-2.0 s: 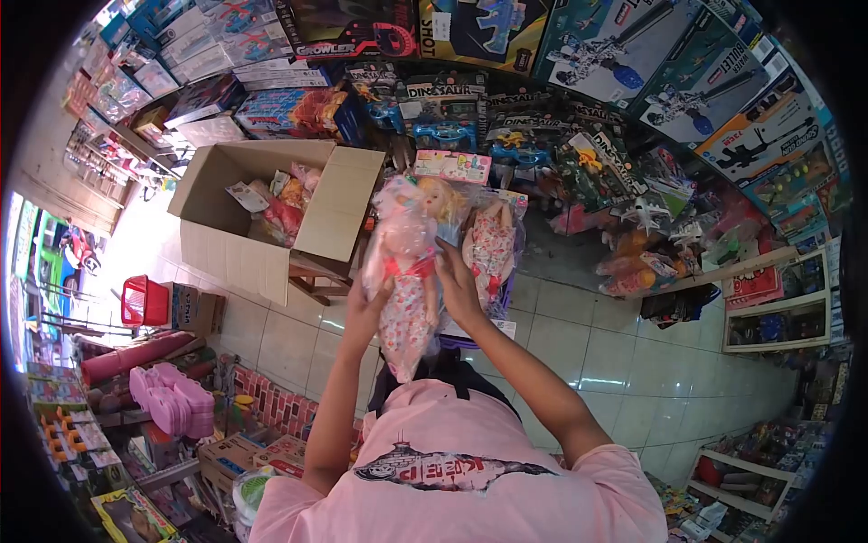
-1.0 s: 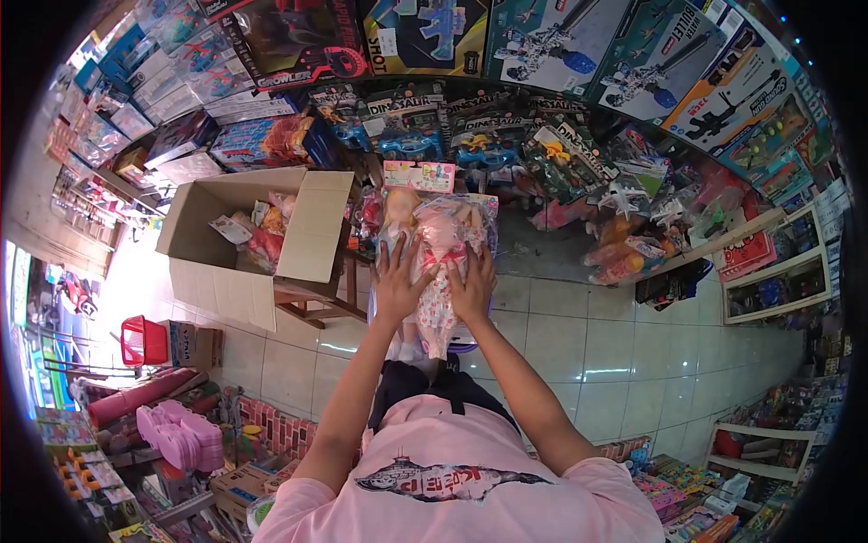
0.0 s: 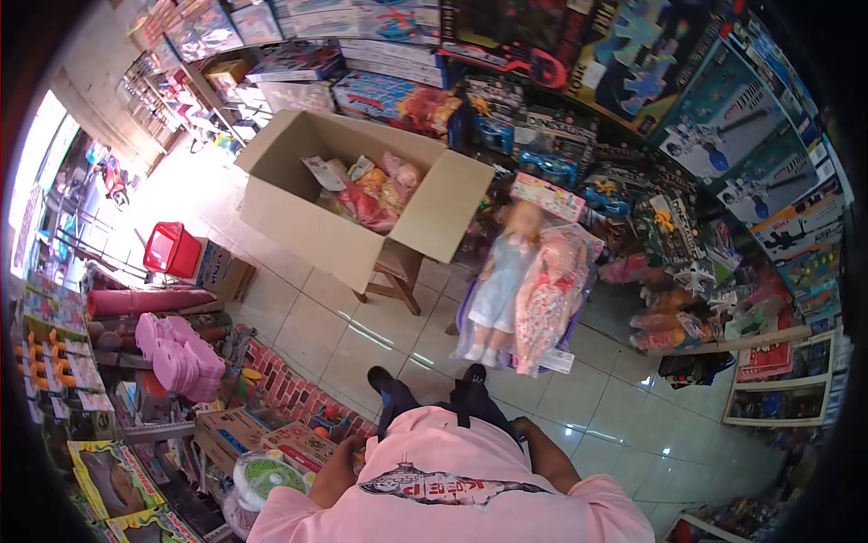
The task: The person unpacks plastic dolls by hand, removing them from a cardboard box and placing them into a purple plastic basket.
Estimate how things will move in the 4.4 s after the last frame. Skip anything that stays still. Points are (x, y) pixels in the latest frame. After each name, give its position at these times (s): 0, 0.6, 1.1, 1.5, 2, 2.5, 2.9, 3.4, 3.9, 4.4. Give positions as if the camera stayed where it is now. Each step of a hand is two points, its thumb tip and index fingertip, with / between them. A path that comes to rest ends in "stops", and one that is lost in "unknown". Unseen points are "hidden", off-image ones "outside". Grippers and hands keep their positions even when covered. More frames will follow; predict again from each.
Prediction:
small bagged doll in orange floral skirt: (400, 176) (400, 176) (400, 176) (400, 176) (400, 176) (400, 176) (398, 175) (410, 173) (292, 131) (250, 180)
bagged blonde doll in red outfit: (362, 205) (362, 205) (362, 205) (362, 205) (362, 205) (362, 205) (362, 205) (362, 205) (362, 205) (345, 197)
left hand: (372, 432)/(370, 431) (321, 383)/(322, 387) (307, 396)/(308, 402) (278, 330)/(282, 335) (257, 269)/(261, 272) (223, 130)/(229, 126) (348, 142)/(360, 142) (376, 167)/(388, 160) (274, 121)/(280, 112) (239, 169)/(238, 167)
right hand: (502, 423)/(509, 428) (431, 352)/(436, 354) (431, 373)/(442, 379) (388, 302)/(398, 307) (398, 298)/(403, 306) (409, 266)/(405, 287) (389, 169)/(410, 170) (388, 164)/(410, 152) (323, 75)/(322, 89) (344, 200)/(356, 185)

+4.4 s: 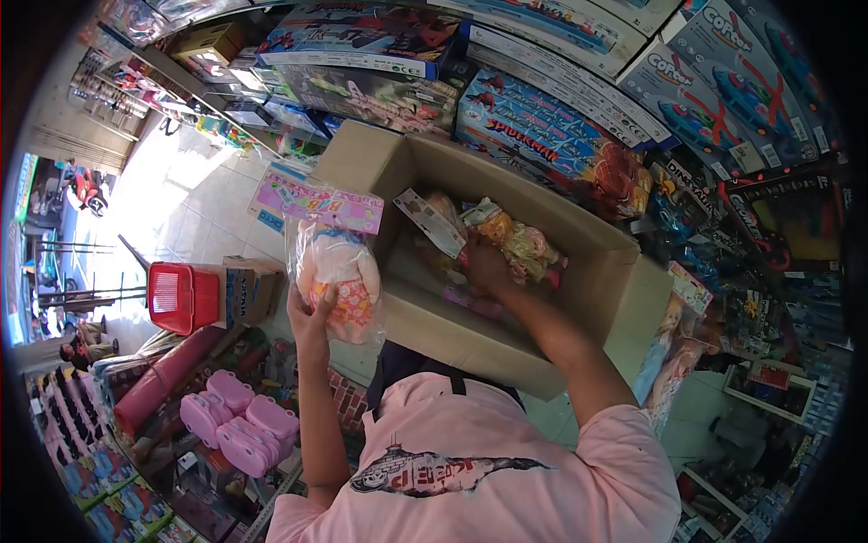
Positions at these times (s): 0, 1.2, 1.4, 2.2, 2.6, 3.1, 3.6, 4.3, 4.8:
small bagged doll in orange floral skirt: (335, 271) (359, 283) (358, 312) (471, 390) (558, 413) (603, 404) (652, 372) hidden hidden
bagged blonde doll in red outfit: (461, 251) (577, 346) (543, 374) (562, 469) (602, 481) (636, 468) (677, 444) (681, 386) (689, 389)
left hand: (332, 287)/(316, 267) (335, 317)/(333, 289) (330, 347)/(331, 318) (454, 427)/(459, 396) (551, 448)/(557, 423) (605, 434)/(606, 408) (654, 383)/(654, 358) (660, 378)/(664, 361) (680, 390)/(681, 366)
right hand: (467, 263)/(479, 238) (622, 382)/(627, 347) (574, 410)/(585, 376) (574, 496)/(588, 480) (610, 502)/(618, 489) (646, 488)/(649, 475) (691, 463)/(688, 453) (709, 388)/(703, 373) (696, 394)/(718, 369)

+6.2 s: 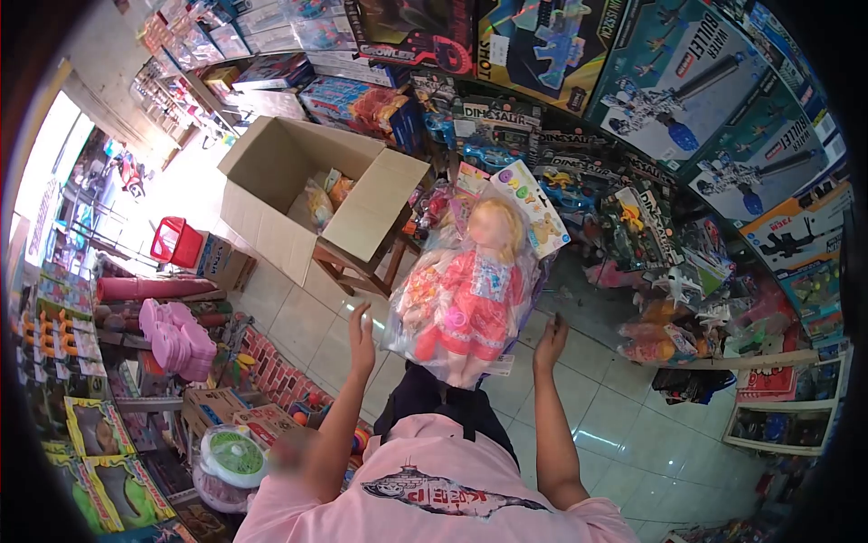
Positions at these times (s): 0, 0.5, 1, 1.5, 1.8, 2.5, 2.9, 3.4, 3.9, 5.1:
bagged orange-haired doll in gold dress: (339, 187) (339, 187) (339, 187) (339, 187) (339, 187) (339, 187) (339, 187) (354, 194) (360, 207) (270, 189)
bagged doll in blue and yellow outfit: (319, 204) (319, 204) (319, 204) (319, 204) (319, 204) (319, 204) (319, 204) (326, 215) (329, 221) (231, 169)
left hand: (371, 319)/(371, 307) (348, 431)/(349, 436) (301, 383)/(306, 387) (294, 386)/(299, 390) (280, 352)/(283, 357) (200, 183)/(201, 180) (277, 151)/(282, 145) (314, 211)/(328, 200) (310, 214)/(326, 202) (216, 186)/(215, 171)
right hand: (549, 321)/(556, 315) (493, 424)/(501, 431) (409, 354)/(416, 358) (383, 353)/(393, 358) (376, 333)/(383, 339) (349, 289)/(363, 292) (299, 163)/(309, 164) (349, 208)/(372, 190) (360, 222)/(382, 208) (252, 212)/(284, 203)

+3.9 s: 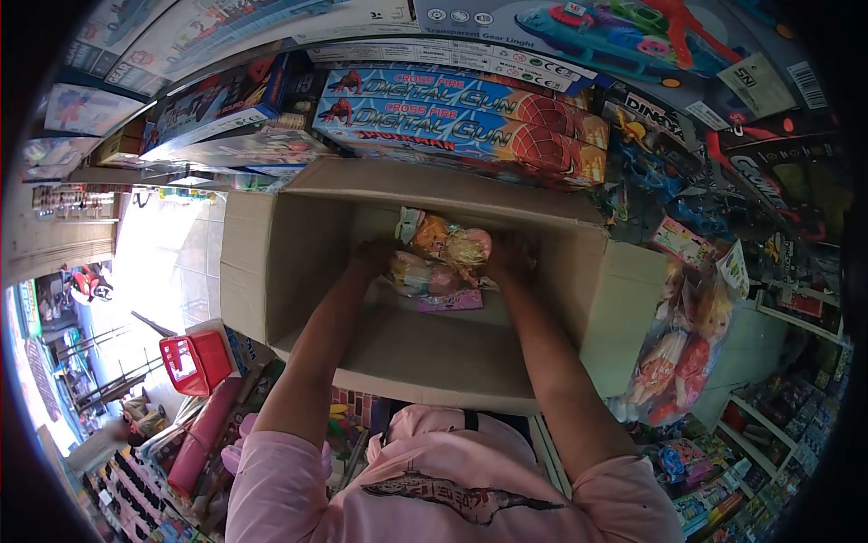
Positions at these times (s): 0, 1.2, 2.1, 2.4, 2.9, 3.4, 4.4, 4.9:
bagged orange-haired doll in gold dress: (464, 246) (537, 446) (653, 478) (683, 472) (727, 442) (737, 372) (728, 343) (733, 360)
bagged doll in blue and yellow outfit: (423, 277) (335, 401) (541, 460) (640, 461) (678, 419) (695, 350) (693, 335) (714, 344)
left hand: (390, 279)/(399, 250) (299, 408)/(284, 402) (500, 490)/(489, 468) (604, 485)/(600, 467) (645, 451)/(649, 427) (666, 395)/(666, 361) (667, 388)/(667, 353) (684, 388)/(695, 358)
right hand: (479, 270)/(497, 238) (538, 489)/(565, 442) (627, 512)/(649, 479) (663, 502)/(682, 470) (707, 468)/(734, 436) (707, 402)/(749, 379) (701, 359)/(736, 333) (720, 372)/(747, 345)

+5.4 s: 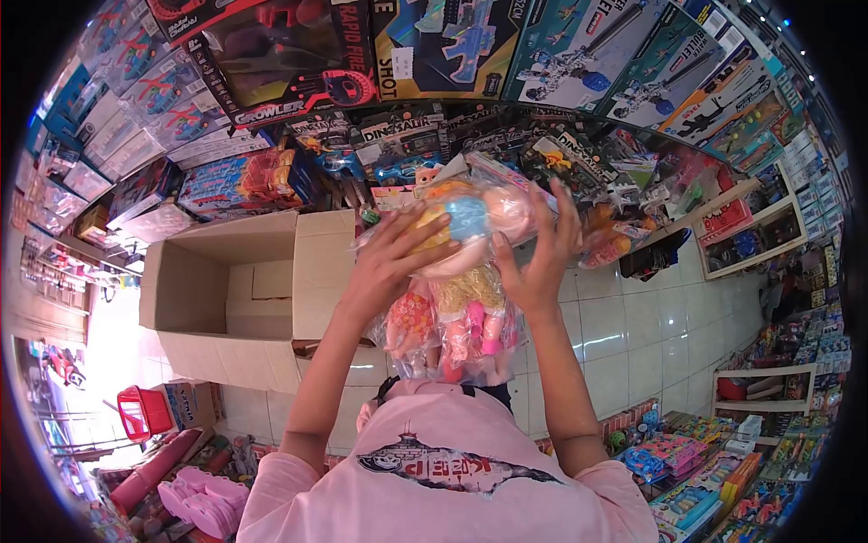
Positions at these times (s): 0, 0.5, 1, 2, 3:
bagged doll in blue and yellow outfit: (458, 221) (460, 236) (464, 233) (472, 240) (472, 240)
left hand: (416, 265)/(453, 244) (427, 282)/(459, 259) (436, 278)/(459, 254) (397, 302)/(382, 266) (389, 278)/(405, 278)
right hand: (502, 235)/(541, 193) (486, 239)/(507, 219) (491, 235)/(504, 222) (552, 250)/(545, 246) (511, 282)/(507, 275)

